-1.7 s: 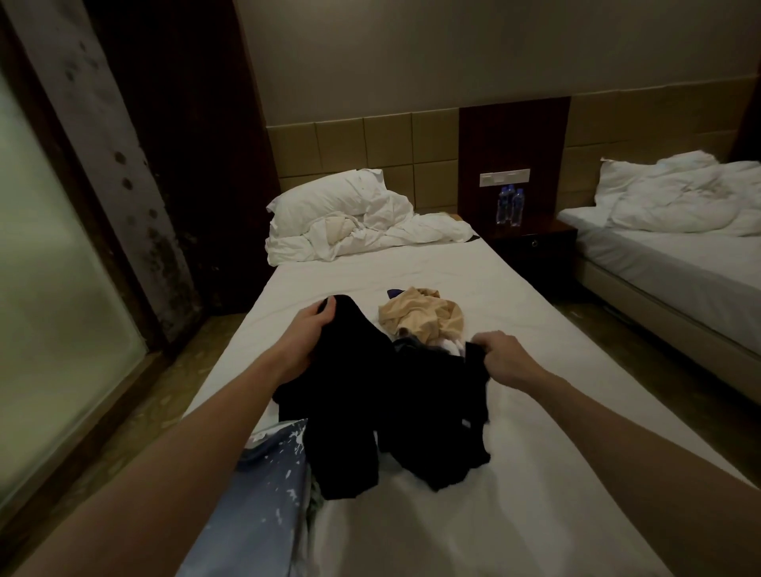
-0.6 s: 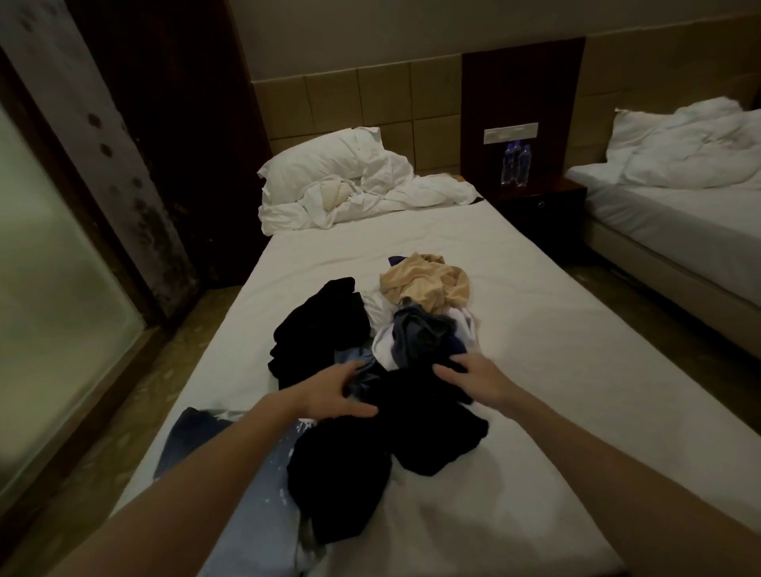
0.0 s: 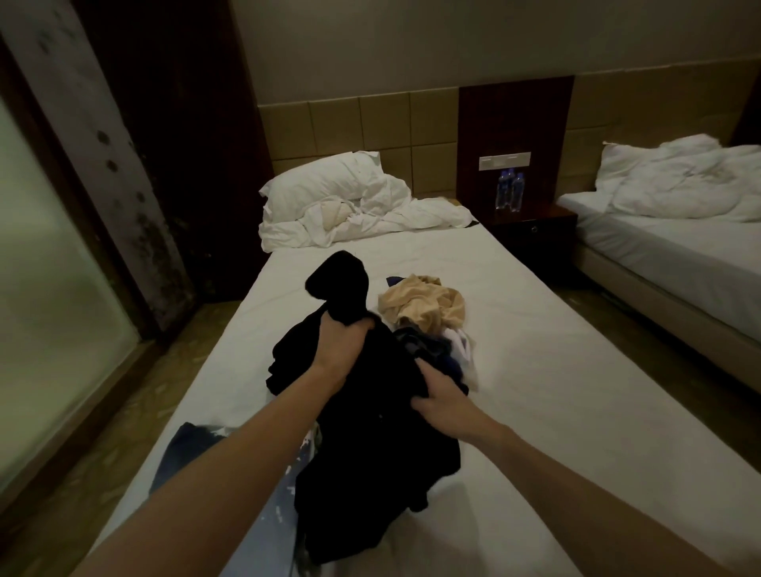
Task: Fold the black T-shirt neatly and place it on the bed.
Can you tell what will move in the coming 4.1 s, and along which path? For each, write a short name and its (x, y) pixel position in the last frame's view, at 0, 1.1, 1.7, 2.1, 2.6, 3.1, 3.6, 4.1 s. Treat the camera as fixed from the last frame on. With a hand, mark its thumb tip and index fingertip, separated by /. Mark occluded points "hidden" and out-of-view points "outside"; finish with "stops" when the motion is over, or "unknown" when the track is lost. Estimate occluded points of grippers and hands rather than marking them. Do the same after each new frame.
black T-shirt with small chest print: (375, 416) (412, 396) (395, 383) (436, 336) (442, 355) (432, 403) (429, 420) (432, 421)
left hand: (372, 323)/(367, 317) (325, 300)/(324, 318) (263, 235)/(271, 240) (186, 69)/(192, 20) (306, 166)/(297, 177) (366, 314)/(363, 317) (346, 357)/(328, 353) (326, 356)/(320, 363)
right hand: (405, 400)/(392, 374) (479, 257)/(487, 278) (489, 215)/(479, 215) outside (538, 117)/(533, 132) (466, 297)/(464, 302) (480, 336)/(481, 324) (519, 376)/(529, 380)

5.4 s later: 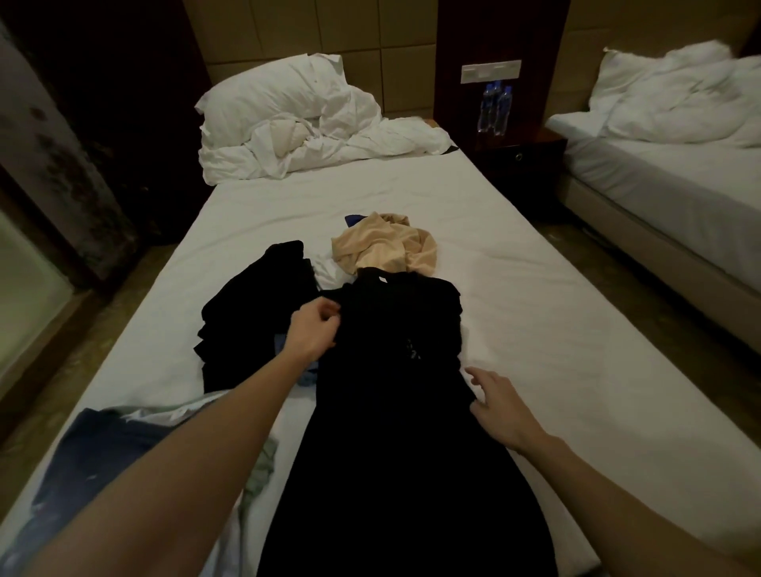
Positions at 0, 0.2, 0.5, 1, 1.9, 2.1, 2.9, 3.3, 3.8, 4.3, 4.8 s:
black T-shirt with small chest print: (398, 422) (399, 515) outside outside outside (367, 509) (376, 317) (373, 314) (257, 404) hidden outside
left hand: (336, 315)/(341, 310) (307, 447)/(298, 436) (324, 576)/(304, 541) (371, 557)/(369, 549) (359, 512)/(358, 544) (336, 445)/(347, 443) (335, 298)/(328, 308) (315, 285)/(313, 281) (234, 293)/(250, 285) outside outside
right hand: (476, 400)/(464, 371) (479, 450)/(482, 435) (502, 532)/(526, 525) (452, 576)/(439, 544) (461, 503)/(471, 526) (461, 415)/(450, 395) (430, 287)/(434, 291) (437, 279)/(430, 279) (423, 266)/(415, 243) (239, 365)/(218, 352) (143, 408)/(140, 411)

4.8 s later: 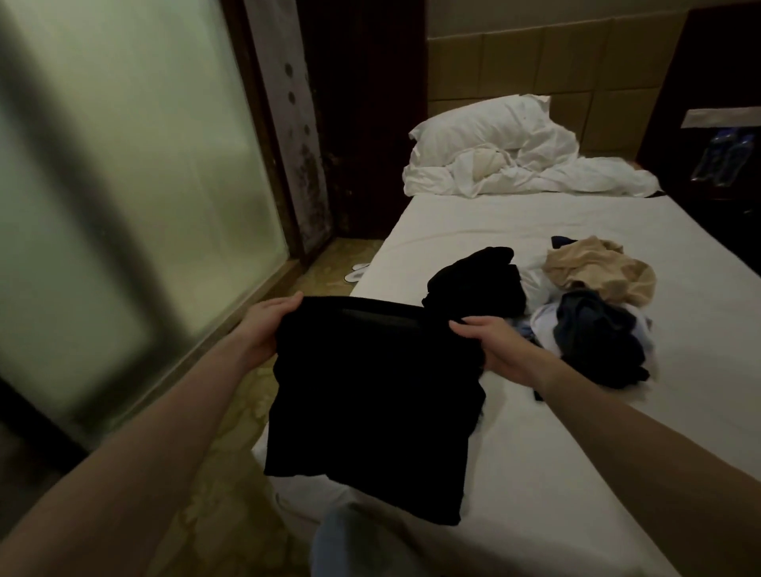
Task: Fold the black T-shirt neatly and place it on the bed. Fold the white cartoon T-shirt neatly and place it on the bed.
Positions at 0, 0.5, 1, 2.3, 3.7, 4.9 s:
black T-shirt with small chest print: (375, 402) (381, 304) (435, 328) (522, 399) stops
white cartoon T-shirt: (547, 326) (547, 326) (547, 326) (577, 304) (568, 386) (582, 392)
dark gray T-shirt: (597, 337) (597, 337) (597, 337) (611, 354) (688, 464) (688, 464)
left hand: (304, 298)/(310, 305) (356, 324)/(361, 321) (425, 367)/(428, 350) (570, 261)/(584, 265) (565, 312)/(567, 333) (545, 328)/(553, 330)
right hand: (451, 326)/(440, 330) (451, 337)/(448, 327) (478, 367)/(476, 344) (658, 357)/(662, 331) (581, 325)/(581, 317) (622, 322)/(620, 310)

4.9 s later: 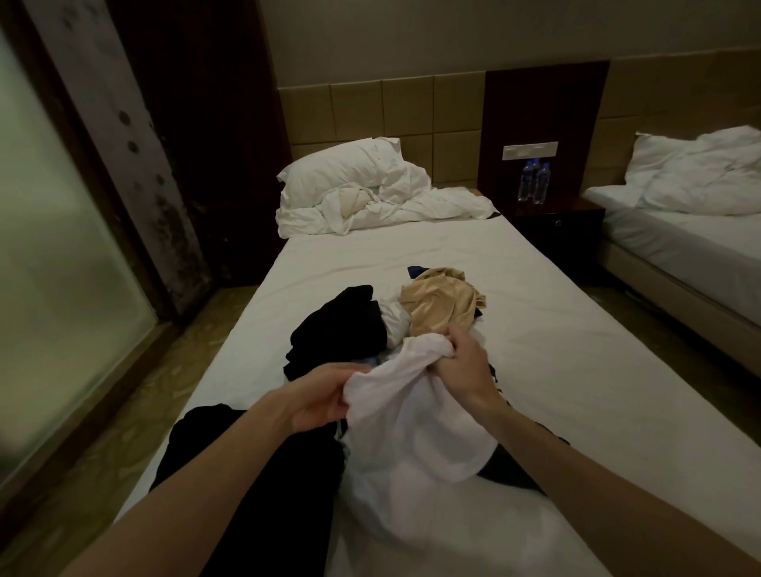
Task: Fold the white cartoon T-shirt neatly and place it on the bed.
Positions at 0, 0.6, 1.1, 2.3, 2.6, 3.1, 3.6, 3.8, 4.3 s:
white cartoon T-shirt: (410, 434) (417, 450) (423, 413) (471, 410) (500, 399) (479, 364) (545, 390) (537, 364) (444, 396)
left hand: (371, 377)/(383, 375) (424, 378)/(405, 381) (372, 331)/(356, 333) (433, 390)/(412, 366) (386, 351)/(372, 352) (326, 202)/(330, 194) (346, 98)/(296, 138) (378, 132)/(324, 189) (369, 314)/(352, 323)
right hand: (435, 357)/(431, 345) (404, 365)/(411, 368) (489, 325)/(486, 342) (469, 264)/(484, 290) (562, 221)/(564, 251) (669, 114)/(649, 148) outside outside/(743, 58) (474, 291)/(482, 302)

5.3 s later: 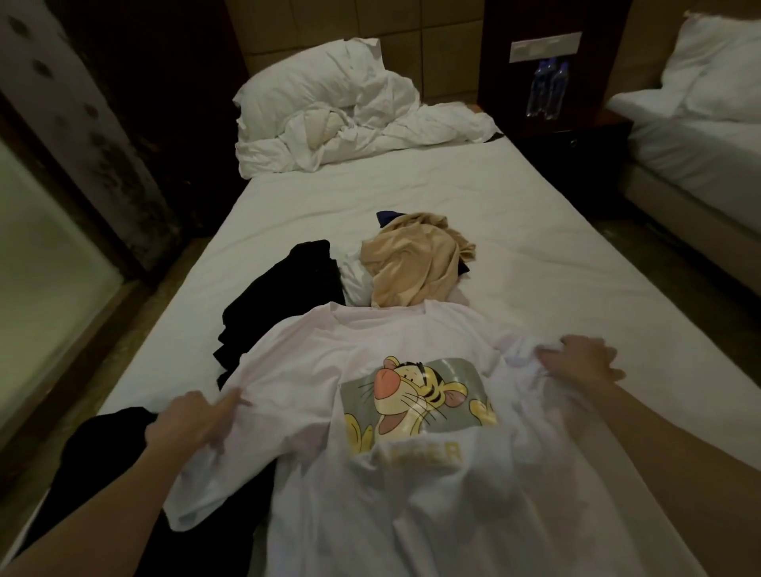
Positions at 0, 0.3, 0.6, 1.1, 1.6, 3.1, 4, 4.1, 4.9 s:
white cartoon T-shirt: (416, 440) (415, 440) (392, 449) (412, 454) (420, 499) (401, 541) (390, 533) (389, 525) (377, 412)
left hand: (238, 391)/(205, 431) (211, 392)/(194, 413) (247, 356)/(230, 363) (355, 335)/(352, 343) outside/(308, 563) outside (269, 551)/(285, 518) (282, 536)/(296, 498) (274, 366)/(293, 376)
right hand: (538, 346)/(558, 352) (494, 299)/(495, 292) (386, 352)/(365, 327) (479, 412)/(481, 390) (559, 554)/(596, 538) outside (527, 507)/(525, 492) (487, 528)/(497, 515) (477, 355)/(470, 358)

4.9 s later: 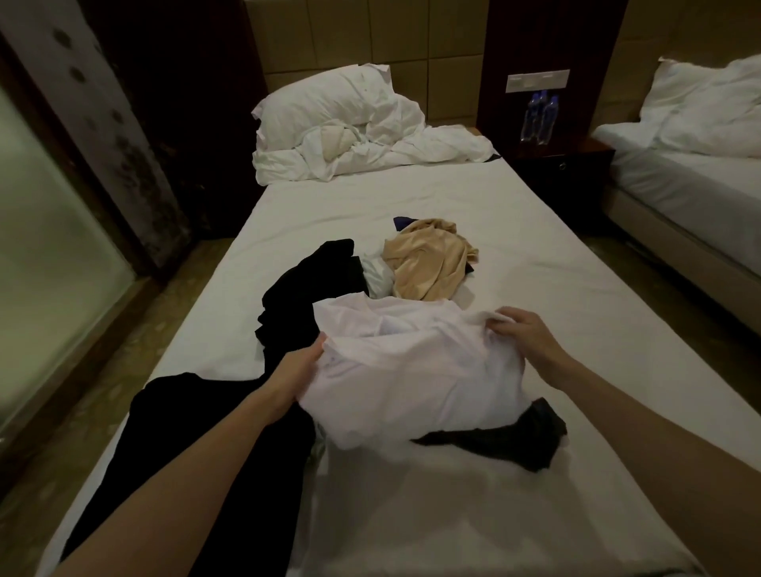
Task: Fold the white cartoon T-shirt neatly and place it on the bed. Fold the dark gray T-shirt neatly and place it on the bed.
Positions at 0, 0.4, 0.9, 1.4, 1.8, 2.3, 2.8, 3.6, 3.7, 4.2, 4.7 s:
white cartoon T-shirt: (410, 371) (404, 350) (411, 349) (409, 357) (355, 433) outside (175, 503) (222, 490) (224, 486) (208, 484) (208, 484)
dark gray T-shirt: (511, 437) (511, 437) (511, 437) (511, 437) (511, 437) (511, 437) (511, 437) (511, 437) (511, 437) (475, 413) (399, 385)
left hand: (329, 331)/(338, 343) (337, 303)/(333, 318) (338, 299)/(339, 307) (302, 349)/(311, 344) (236, 346)/(251, 335) outside (99, 386)/(100, 382) (246, 412)/(255, 387) (270, 396)/(275, 374) (431, 423)/(427, 385) (387, 330)/(405, 333)
right hand: (492, 327)/(485, 330) (464, 283)/(468, 300) (439, 294)/(446, 295) (465, 287)/(471, 284) (476, 300)/(463, 289) (313, 390)/(302, 371) (303, 395)/(296, 382) (300, 411)/(309, 376) (347, 394)/(357, 359) (471, 378)/(472, 374) (490, 328)/(488, 335)

